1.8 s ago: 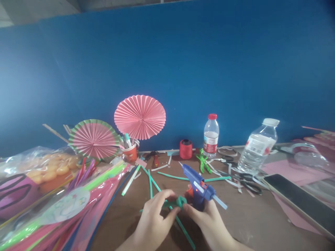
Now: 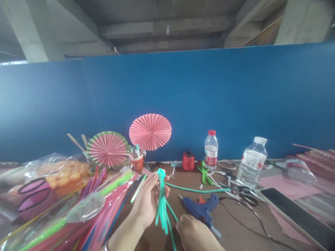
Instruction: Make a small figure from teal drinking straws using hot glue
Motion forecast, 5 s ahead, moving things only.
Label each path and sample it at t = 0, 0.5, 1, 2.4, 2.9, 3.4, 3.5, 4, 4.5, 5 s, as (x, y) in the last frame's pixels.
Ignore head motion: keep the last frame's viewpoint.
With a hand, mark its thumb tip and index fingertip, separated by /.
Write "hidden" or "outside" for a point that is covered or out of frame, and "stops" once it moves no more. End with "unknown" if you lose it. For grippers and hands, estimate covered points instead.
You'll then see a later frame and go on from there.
knotted teal straw figure: (162, 181) (155, 179) (164, 185) (186, 196) (187, 196) (186, 195) (186, 196) (187, 197) (187, 199) (188, 205)
teal straw: (173, 213) (187, 180) (189, 165) (215, 186) (213, 185) (212, 186) (211, 186) (212, 184) (223, 179) (217, 181)
left hand: (159, 175)/(163, 174) (153, 171)/(156, 170) (166, 179)/(165, 176) (186, 203)/(185, 198) (187, 202)/(186, 199) (185, 202)/(185, 197) (185, 203)/(186, 197) (187, 203)/(188, 198) (189, 198)/(186, 195) (191, 200)/(186, 200)
right hand: (187, 233)/(180, 235) (214, 187)/(206, 188) (211, 181)/(202, 176) (193, 204)/(187, 205) (194, 206)/(189, 209) (192, 201)/(189, 208) (194, 203)/(192, 211) (194, 202)/(194, 211) (195, 197)/(190, 189) (190, 199)/(191, 200)

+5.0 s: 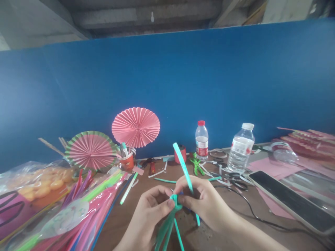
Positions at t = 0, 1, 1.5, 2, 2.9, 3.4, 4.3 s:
knotted teal straw figure: (174, 204) (175, 207) (174, 198) (173, 200) (173, 201) (169, 198) (155, 191)
teal straw: (189, 182) (193, 182) (190, 175) (195, 185) (195, 187) (185, 174) hidden
left hand: (176, 199)/(172, 198) (175, 201)/(172, 200) (174, 195)/(172, 192) (176, 200)/(175, 194) (176, 201)/(176, 194) (171, 192)/(169, 188) (156, 186)/(153, 183)
right hand: (177, 197)/(177, 197) (178, 205)/(180, 201) (180, 193)/(180, 194) (182, 200)/(179, 203) (182, 198)/(179, 201) (192, 175)/(189, 187) (191, 239)/(189, 248)

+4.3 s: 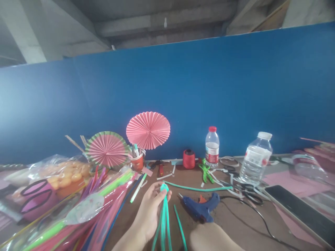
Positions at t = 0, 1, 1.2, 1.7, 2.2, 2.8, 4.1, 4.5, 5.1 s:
blue hot glue gun: (199, 208) (197, 195) (196, 194) (195, 200) (195, 200) (195, 201) (197, 202) stops
knotted teal straw figure: (164, 193) (171, 203) stops
left hand: (166, 189)/(163, 185) (174, 205)/(170, 196) stops
right hand: (199, 247)/outside (200, 210)/(200, 210) (199, 210)/(204, 215) (197, 214)/(200, 214) (197, 214)/(200, 216) (198, 214)/(198, 212) stops

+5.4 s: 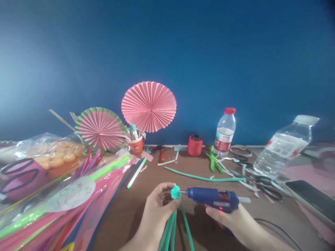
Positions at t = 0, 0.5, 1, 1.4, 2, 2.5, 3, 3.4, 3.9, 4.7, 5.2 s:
blue hot glue gun: (213, 198) (212, 198) (211, 198) (213, 197) (223, 189) (209, 194) (217, 191) stops
knotted teal straw figure: (175, 195) (175, 194) (175, 194) (174, 193) (173, 192) (168, 189) (168, 190) (174, 195) (178, 200) stops
teal straw: hidden hidden hidden hidden hidden hidden outside (221, 205) (256, 229) (249, 223) (249, 221)
left hand: (181, 200)/(176, 186) (181, 199)/(175, 186) (181, 198)/(175, 186) (180, 195)/(174, 185) (178, 194)/(170, 187) (172, 190)/(167, 185) (171, 192)/(167, 187) (179, 200)/(172, 188) (184, 207)/(177, 190) stops
right hand: (206, 206)/(208, 207) (206, 206)/(208, 207) (205, 206)/(209, 209) (206, 204)/(209, 210) (212, 193)/(212, 197) (237, 197)/(212, 178) outside (196, 196)/(192, 202) (196, 201)/(189, 206) stops

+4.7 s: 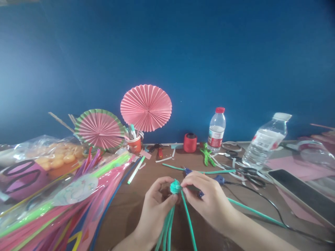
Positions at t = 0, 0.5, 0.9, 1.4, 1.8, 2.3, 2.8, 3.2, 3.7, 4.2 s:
knotted teal straw figure: (175, 190) (175, 190) (175, 189) (175, 189) (175, 189) (175, 189) (173, 191) (171, 191) (177, 194) (179, 198)
teal straw: (231, 202) (231, 200) (230, 197) (230, 197) (231, 200) (229, 197) (229, 197) (212, 194) (230, 188) (227, 184)
left hand: (179, 194)/(173, 182) (178, 194)/(173, 182) (179, 193)/(173, 181) (176, 191)/(173, 182) (175, 191)/(173, 183) (175, 192)/(172, 182) (172, 192)/(170, 185) (170, 190)/(167, 184) (176, 192)/(174, 188) (177, 196)/(175, 192)
right hand: (189, 187)/(183, 191) (191, 187)/(184, 190) (190, 187)/(184, 192) (190, 188)/(183, 193) (189, 192)/(181, 196) (187, 194)/(181, 197) (188, 195)/(180, 195) (191, 193)/(186, 195) (194, 191)/(188, 198) (191, 190)/(187, 202)

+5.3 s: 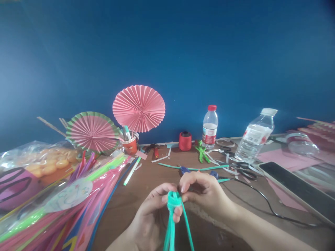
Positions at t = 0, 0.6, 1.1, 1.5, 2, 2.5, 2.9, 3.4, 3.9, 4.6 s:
knotted teal straw figure: (174, 202) (173, 194) (173, 192) (177, 196) (178, 197) (178, 196) (177, 196) (174, 189) (170, 185) (169, 201)
teal straw: (219, 181) (198, 185) (197, 187) (202, 185) (204, 184) (204, 184) (204, 184) (200, 191) (195, 185) (203, 196)
left hand: (171, 197)/(174, 192) (170, 190)/(170, 183) (174, 191)/(173, 181) (179, 196)/(170, 191) (179, 200)/(175, 194) (179, 195)/(177, 194) (180, 194)/(174, 193) (177, 189)/(170, 184) (172, 189)/(167, 178) (177, 200)/(165, 192)
right hand: (179, 198)/(184, 195) (182, 190)/(181, 192) (181, 189)/(179, 191) (185, 194)/(184, 197) (185, 197)/(185, 200) (180, 196)/(184, 200) (178, 195)/(183, 199) (179, 193)/(185, 191) (196, 172)/(198, 185) (205, 172)/(209, 187)

